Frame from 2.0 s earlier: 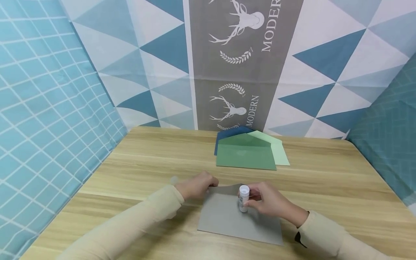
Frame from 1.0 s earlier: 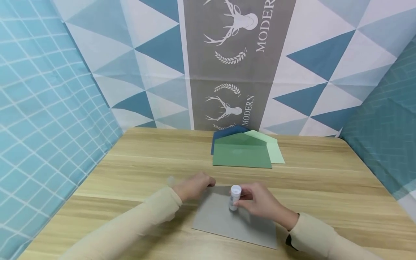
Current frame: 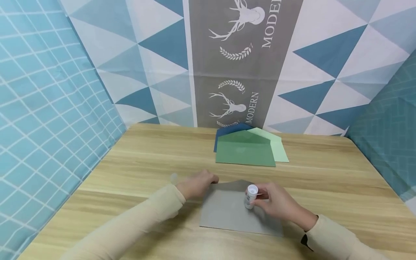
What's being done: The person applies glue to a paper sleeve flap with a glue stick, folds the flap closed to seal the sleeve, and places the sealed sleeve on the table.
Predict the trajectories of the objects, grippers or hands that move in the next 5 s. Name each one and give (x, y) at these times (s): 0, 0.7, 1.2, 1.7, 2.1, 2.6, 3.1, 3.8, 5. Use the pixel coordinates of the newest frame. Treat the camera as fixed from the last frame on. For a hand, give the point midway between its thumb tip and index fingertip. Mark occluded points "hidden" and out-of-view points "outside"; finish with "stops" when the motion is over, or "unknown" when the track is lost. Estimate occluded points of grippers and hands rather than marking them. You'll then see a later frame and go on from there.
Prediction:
white glue stick: (251, 197) (278, 178) (276, 174) stops
gray paper envelope: (240, 211) (233, 204) (233, 206) (234, 221) (239, 236) (240, 235) (233, 208) (233, 203) (231, 203)
left hand: (205, 188) (201, 178) (227, 172) (230, 202) (232, 207) (222, 213) (218, 182) (231, 182) (224, 198)
right hand: (246, 203) (273, 178) (272, 174) stops

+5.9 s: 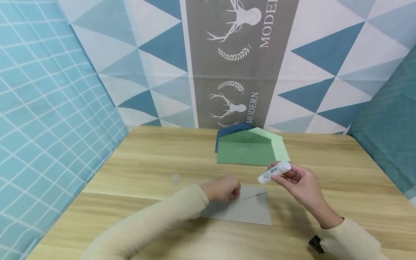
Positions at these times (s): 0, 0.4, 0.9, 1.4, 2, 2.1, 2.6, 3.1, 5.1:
gray paper envelope: (232, 204) (233, 205) (234, 205) (230, 204) (232, 204) (235, 206) (236, 204) (230, 190) (178, 153)
left hand: (229, 198) (234, 199) (235, 200) (199, 196) (200, 196) (200, 195) (200, 188) (195, 175) (155, 147)

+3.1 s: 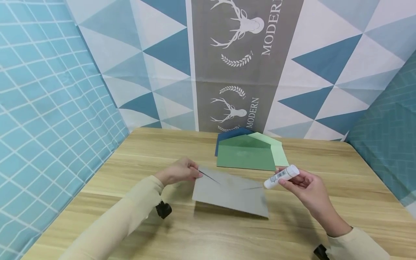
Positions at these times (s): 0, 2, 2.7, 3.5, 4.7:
white glue stick: (281, 177) (282, 177) (288, 173) (288, 174) (269, 180)
gray paper envelope: (231, 192) (179, 155) stops
dark green paper envelope: (246, 156) (246, 156) (246, 156) (246, 160) (239, 221)
left hand: (196, 177) (155, 148) (223, 138) (225, 145) (216, 193)
right hand: (278, 176) (277, 177) (284, 173) (285, 174) (265, 180)

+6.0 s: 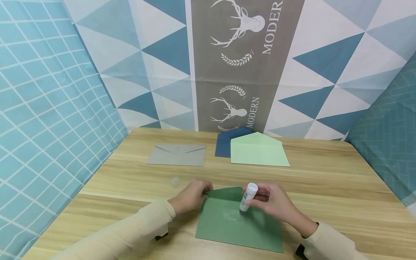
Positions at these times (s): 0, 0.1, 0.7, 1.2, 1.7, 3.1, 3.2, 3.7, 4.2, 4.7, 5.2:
white glue stick: (248, 197) (249, 197) (241, 204) (241, 202) (235, 204) (234, 201) (234, 200) (236, 200) (239, 201) (247, 202) (254, 200)
right hand: (242, 199) (243, 198) (235, 207) (234, 205) (229, 207) (227, 204) (227, 204) (230, 204) (234, 205) (242, 206) (248, 201)

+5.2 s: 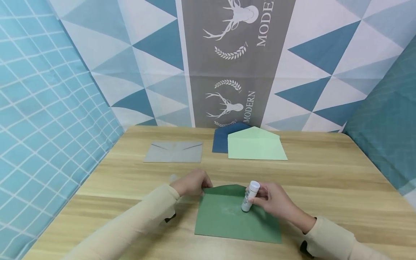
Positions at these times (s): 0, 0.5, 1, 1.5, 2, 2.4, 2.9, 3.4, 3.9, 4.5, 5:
white glue stick: (250, 196) (238, 195) (228, 198) (232, 197) (239, 199) (247, 200) (252, 199) (257, 196) (230, 201) (236, 202) (247, 202)
right hand: (245, 197) (232, 196) (221, 203) (226, 202) (234, 204) (241, 204) (247, 202) (251, 198) (224, 205) (230, 207) (241, 206)

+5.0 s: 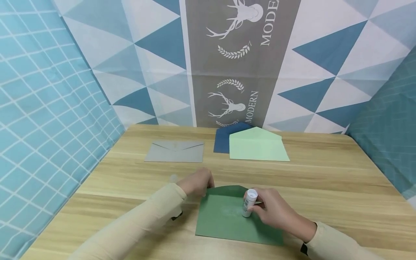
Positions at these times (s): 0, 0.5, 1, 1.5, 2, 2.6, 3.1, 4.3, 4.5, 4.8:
white glue stick: (250, 203) (255, 198) (265, 186) (277, 173) (274, 173) (272, 173) (271, 173) (270, 173) (268, 173) (272, 174)
dark green paper envelope: (239, 219) (241, 213) (234, 205) (234, 204) (234, 208) stops
left hand: (202, 194) (202, 192) (196, 180) (227, 170) (232, 197) (232, 205) (221, 202) (218, 201) (219, 203) (208, 202)
right hand: (243, 207) (249, 203) (260, 186) (273, 173) (268, 174) (267, 173) (266, 174) (266, 173) (264, 174) (269, 173)

